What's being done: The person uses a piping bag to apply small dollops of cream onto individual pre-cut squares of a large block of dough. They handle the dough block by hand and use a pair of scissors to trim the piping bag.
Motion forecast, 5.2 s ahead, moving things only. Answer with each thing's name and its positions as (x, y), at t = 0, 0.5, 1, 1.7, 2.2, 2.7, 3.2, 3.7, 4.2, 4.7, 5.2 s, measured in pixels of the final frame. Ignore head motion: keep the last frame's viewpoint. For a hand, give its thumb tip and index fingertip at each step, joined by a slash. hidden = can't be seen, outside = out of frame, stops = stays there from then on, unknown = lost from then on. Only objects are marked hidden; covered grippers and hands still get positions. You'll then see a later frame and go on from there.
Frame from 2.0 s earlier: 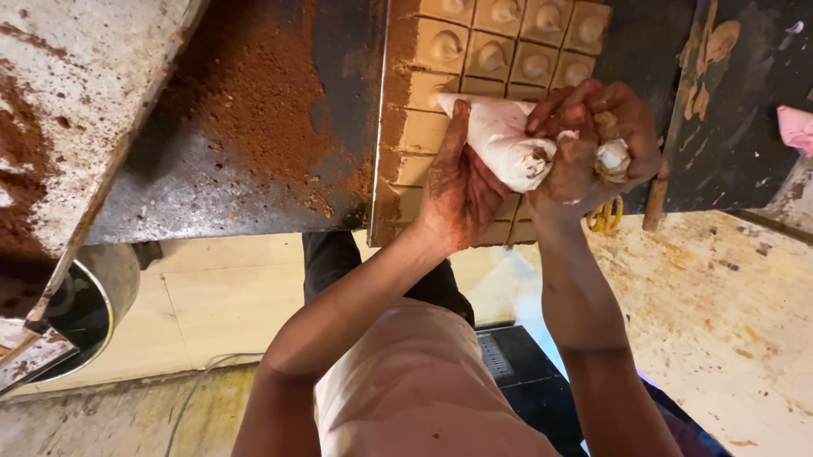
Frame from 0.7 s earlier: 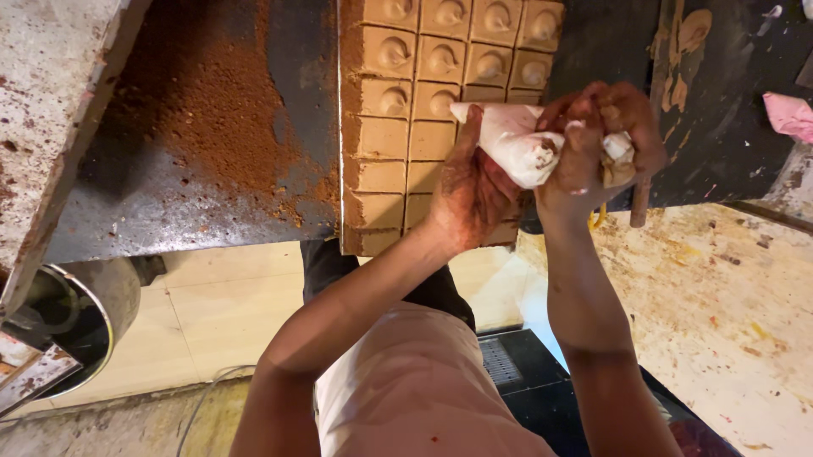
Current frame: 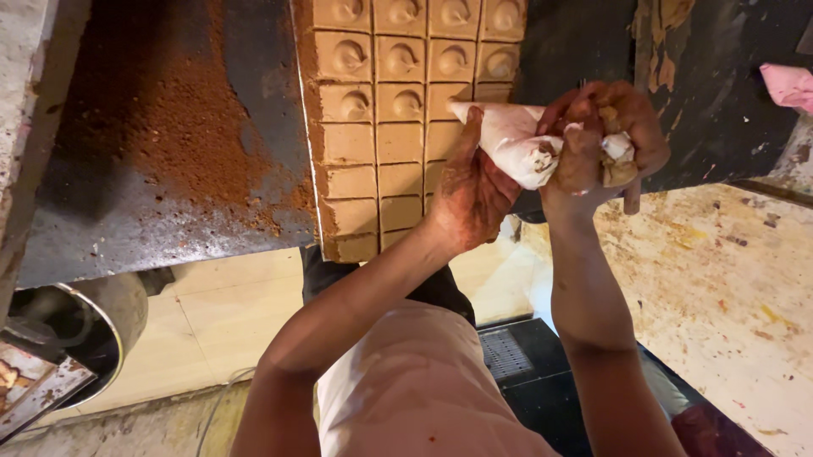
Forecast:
white piping bag: (517, 140) (545, 161) (550, 144) (560, 154) (484, 245) (444, 263) (405, 201) (407, 197) (426, 208) (453, 197) (462, 203)
left hand: (476, 105)/(523, 117) (497, 126)/(549, 135) (507, 111)/(564, 118) (515, 120)/(567, 132) (434, 202)/(497, 209) (389, 207)/(442, 210) (368, 172)/(422, 166) (375, 171)/(421, 168) (392, 181)/(444, 179) (421, 168)/(469, 170) (431, 173)/(476, 179)
right hand: (574, 113)/(598, 114) (628, 134)/(643, 129) (623, 132)/(623, 135) (630, 127)/(640, 141) (610, 294)/(577, 281) (460, 342)/(527, 278) (433, 211)/(462, 218) (431, 202)/(461, 205) (464, 216)/(494, 214) (487, 208)/(514, 213) (500, 207)/(527, 208)

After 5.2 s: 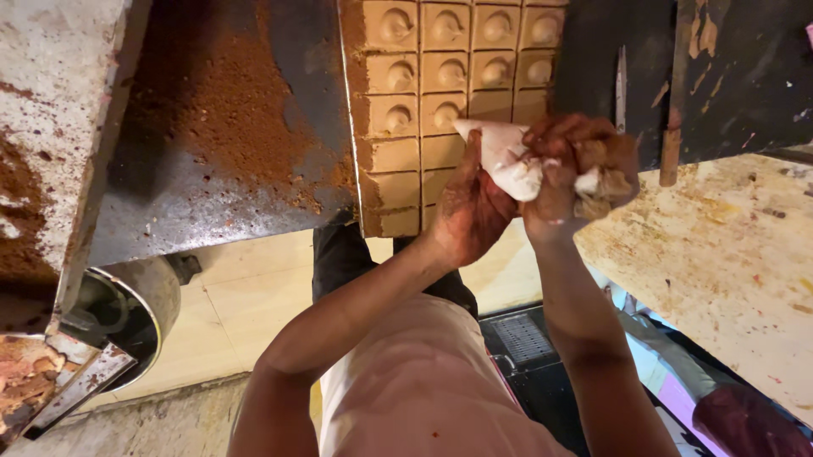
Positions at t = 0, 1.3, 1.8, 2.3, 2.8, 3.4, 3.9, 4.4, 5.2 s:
white piping bag: (511, 156) (573, 167) (579, 153) (590, 174) (518, 249) (462, 280) (410, 228) (405, 219) (470, 213)
left hand: (474, 131)/(522, 134) (530, 141)/(590, 150) (537, 130)/(588, 135) (542, 148)/(601, 162) (468, 214)/(523, 221) (413, 230)/(465, 231) (374, 202)/(427, 204) (374, 193)/(427, 190) (436, 183)/(484, 187)
right hand: (556, 151)/(584, 152) (626, 166)/(662, 166) (624, 150)/(667, 132) (647, 165)/(670, 180) (623, 297)/(630, 282) (487, 326)/(529, 303) (440, 230)/(471, 235) (431, 222)/(464, 221) (505, 222)/(535, 223)

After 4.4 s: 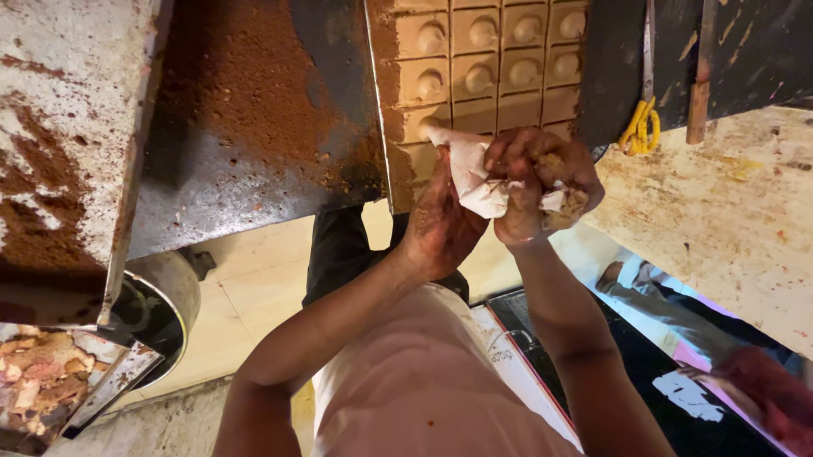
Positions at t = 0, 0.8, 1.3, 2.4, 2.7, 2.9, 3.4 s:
white piping bag: (479, 173) (540, 166) (538, 160) (579, 161) (592, 161) (612, 157) (609, 154)
left hand: (441, 150)/(493, 145) (499, 139)/(546, 143) (497, 140)/(543, 137) (537, 138)/(578, 143) (553, 135)/(598, 148) (569, 132)/(613, 146) (573, 127)/(617, 139)
right hand: (517, 169)/(549, 167) (589, 167)/(617, 168) (585, 160)/(620, 159) (629, 156)/(661, 157) (650, 152)/(666, 162) (676, 155)/(692, 169) (662, 144)/(686, 155)

